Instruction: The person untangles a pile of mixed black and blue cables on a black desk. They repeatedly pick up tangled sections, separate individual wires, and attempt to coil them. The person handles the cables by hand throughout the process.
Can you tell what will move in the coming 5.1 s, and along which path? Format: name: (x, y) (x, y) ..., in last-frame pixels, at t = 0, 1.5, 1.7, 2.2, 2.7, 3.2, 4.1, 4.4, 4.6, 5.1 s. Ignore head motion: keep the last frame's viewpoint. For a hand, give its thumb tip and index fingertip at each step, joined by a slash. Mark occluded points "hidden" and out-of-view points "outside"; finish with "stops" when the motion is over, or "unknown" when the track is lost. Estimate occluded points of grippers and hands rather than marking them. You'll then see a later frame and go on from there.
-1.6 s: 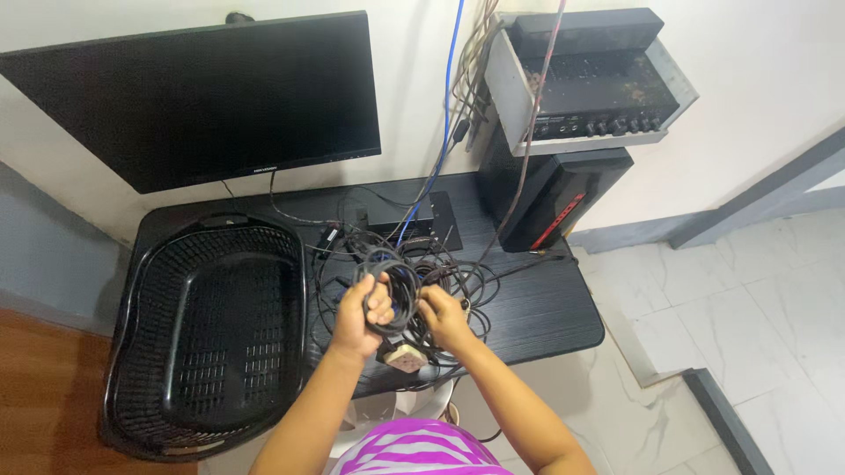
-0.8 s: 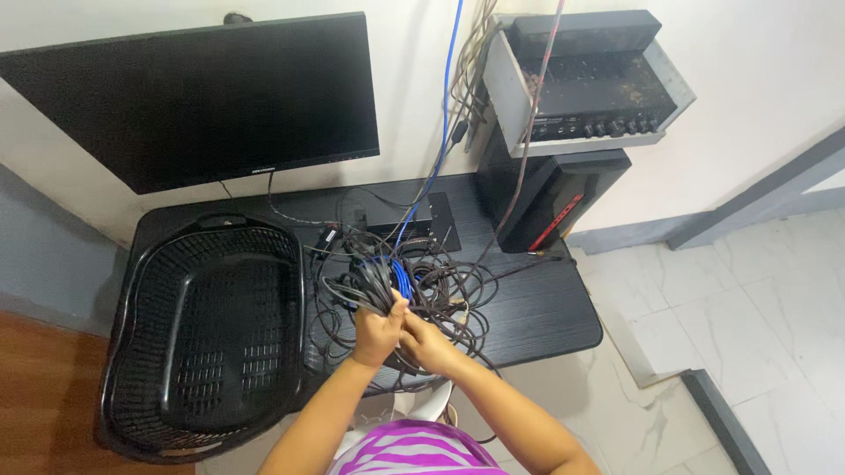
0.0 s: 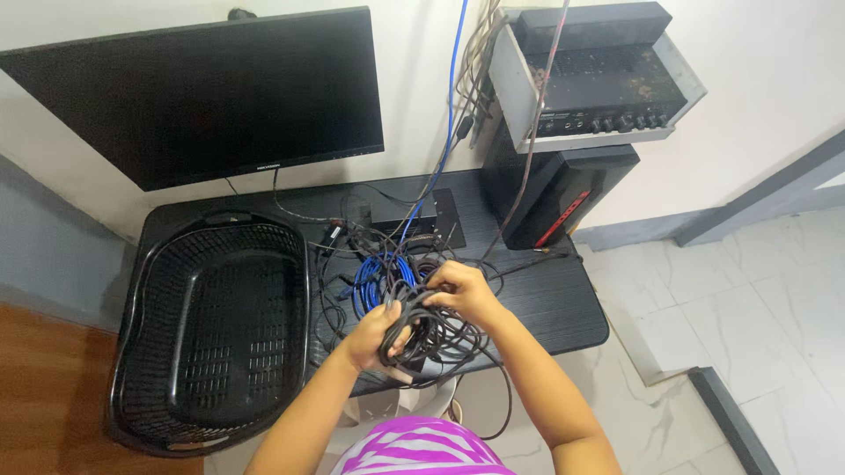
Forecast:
coiled black cable with beige ends: (417, 327) (385, 295) (393, 300) (382, 301) (355, 289) (373, 293) (357, 279) (367, 286) (375, 292) (398, 320)
left hand: (399, 306)/(415, 325) (392, 296)/(387, 303) (398, 291)/(392, 300) (381, 293)/(386, 297) (361, 286)/(356, 295) (363, 306)/(370, 308) (357, 272)/(360, 281) (392, 294)/(394, 301) (401, 300)/(406, 303) (407, 339)/(405, 332)
right hand: (426, 303)/(431, 285) (442, 289)/(445, 285) (440, 280)/(441, 265) (467, 266)/(462, 279) (485, 290)/(484, 297) (442, 291)/(444, 306) (396, 342)/(405, 335) (397, 329)/(402, 341) (397, 327)/(402, 334) (421, 329)/(426, 309)

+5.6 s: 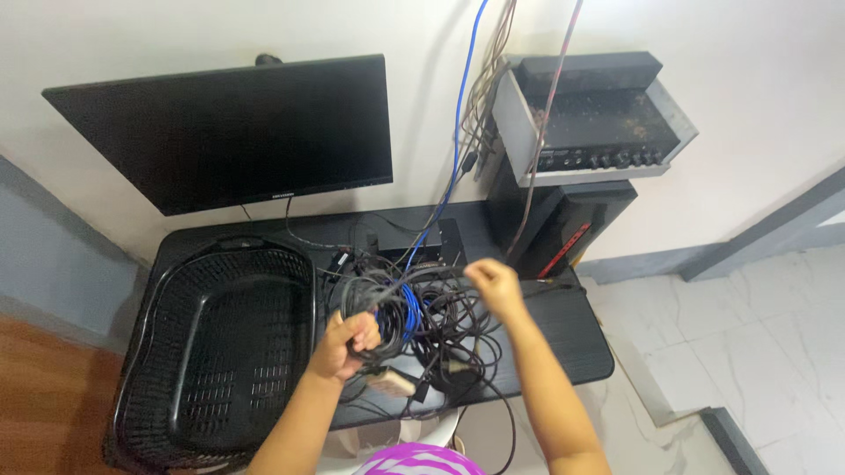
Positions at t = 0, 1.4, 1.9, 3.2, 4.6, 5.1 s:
coiled black cable with beige ends: (372, 314) (387, 316) (365, 296) (403, 329) (372, 317) (384, 322)
left hand: (361, 319)/(365, 322) (387, 322)/(400, 291) (357, 298)/(355, 272) (397, 357)/(407, 320) (352, 309)/(352, 329) (354, 311)/(365, 331)
right hand: (467, 273)/(468, 271) (433, 286)/(434, 281) (407, 305)/(406, 291) (417, 334)/(410, 302) (425, 330)/(419, 319) (435, 280)/(422, 285)

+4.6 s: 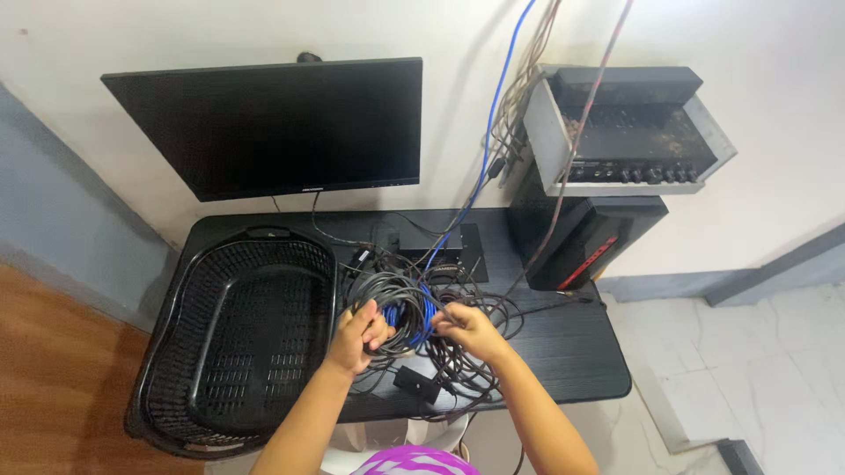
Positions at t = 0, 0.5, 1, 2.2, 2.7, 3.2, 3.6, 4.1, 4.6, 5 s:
coiled black cable with beige ends: (388, 311) (400, 318) (400, 319) (413, 323) (417, 328) (398, 296) (397, 293) (386, 293) (394, 308) (393, 306)
left hand: (370, 301)/(368, 321) (372, 304)/(381, 325) (379, 315)/(386, 325) (402, 320)/(403, 314) (410, 324)/(411, 318) (402, 308)/(395, 310) (412, 315)/(398, 312) (383, 306)/(377, 294) (381, 315)/(381, 301) (383, 318)/(379, 295)
right hand: (439, 329)/(433, 317) (453, 280)/(440, 285) (461, 270)/(447, 276) (442, 276)/(432, 284) (439, 275)/(430, 285) (418, 316)/(418, 308) (408, 315)/(414, 311) (430, 313)/(431, 319) (468, 384)/(470, 383) (450, 362)/(438, 330)

